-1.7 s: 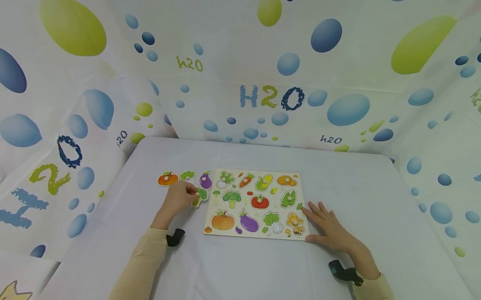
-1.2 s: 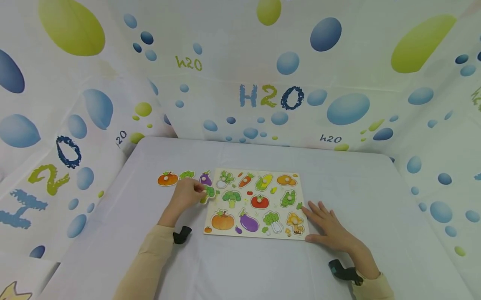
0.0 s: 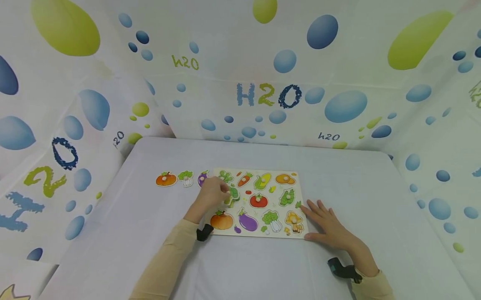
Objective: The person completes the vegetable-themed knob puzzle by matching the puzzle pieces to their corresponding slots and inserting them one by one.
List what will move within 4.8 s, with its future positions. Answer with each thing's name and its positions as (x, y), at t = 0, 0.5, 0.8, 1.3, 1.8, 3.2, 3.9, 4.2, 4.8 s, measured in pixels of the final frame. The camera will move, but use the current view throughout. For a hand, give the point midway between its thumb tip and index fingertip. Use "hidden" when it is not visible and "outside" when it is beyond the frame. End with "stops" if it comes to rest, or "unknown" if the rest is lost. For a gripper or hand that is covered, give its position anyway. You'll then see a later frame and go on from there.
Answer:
left hand: (223, 193) (224, 195) (224, 196) (225, 198) (224, 197) (162, 175) (159, 178) stops

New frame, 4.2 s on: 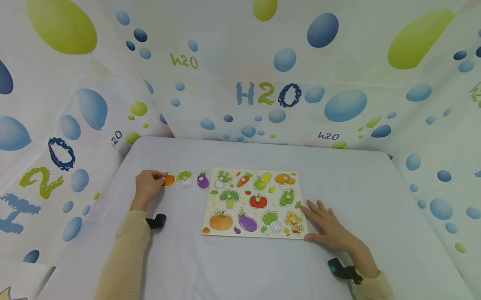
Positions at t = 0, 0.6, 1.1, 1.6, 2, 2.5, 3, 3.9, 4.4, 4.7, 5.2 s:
orange pumpkin puzzle piece: (165, 179) (165, 183) (177, 186) (197, 194) (211, 206) (221, 219) stops
left hand: (158, 178) (157, 180) (168, 185) (189, 194) (204, 207) (215, 218) (216, 221) (216, 222) (214, 218) (198, 193) (179, 169)

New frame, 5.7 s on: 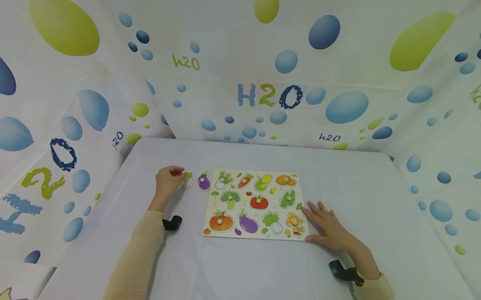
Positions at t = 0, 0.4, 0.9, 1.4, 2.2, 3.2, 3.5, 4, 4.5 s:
green and white cabbage puzzle piece: (186, 179) (185, 179) (186, 179) (184, 178) (195, 177) (254, 202) (266, 206) (276, 218) (275, 220)
left hand: (179, 173) (180, 178) (180, 179) (178, 177) (189, 176) (249, 204) (260, 209) (270, 219) (271, 221)

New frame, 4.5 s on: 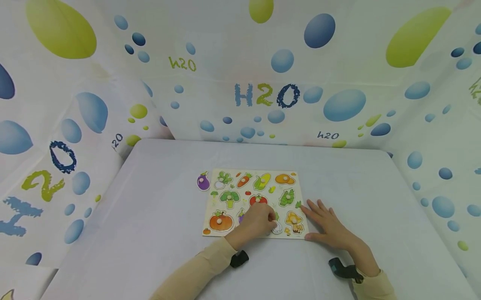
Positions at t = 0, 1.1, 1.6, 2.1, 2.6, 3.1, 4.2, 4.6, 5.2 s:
purple eggplant puzzle piece: (203, 182) (203, 182) (203, 182) (203, 182) (203, 182) (203, 182) (202, 182) (205, 182) (221, 190)
left hand: (268, 223) (268, 223) (259, 210) (215, 170) (197, 172) (196, 177) (195, 179) (197, 179) (214, 189)

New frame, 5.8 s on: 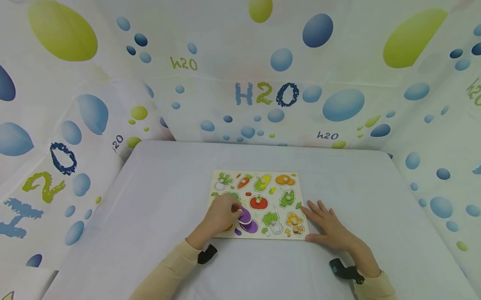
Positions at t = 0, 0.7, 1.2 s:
purple eggplant puzzle piece: (243, 215) (249, 224) (249, 223)
left hand: (237, 213) (242, 222) (243, 222)

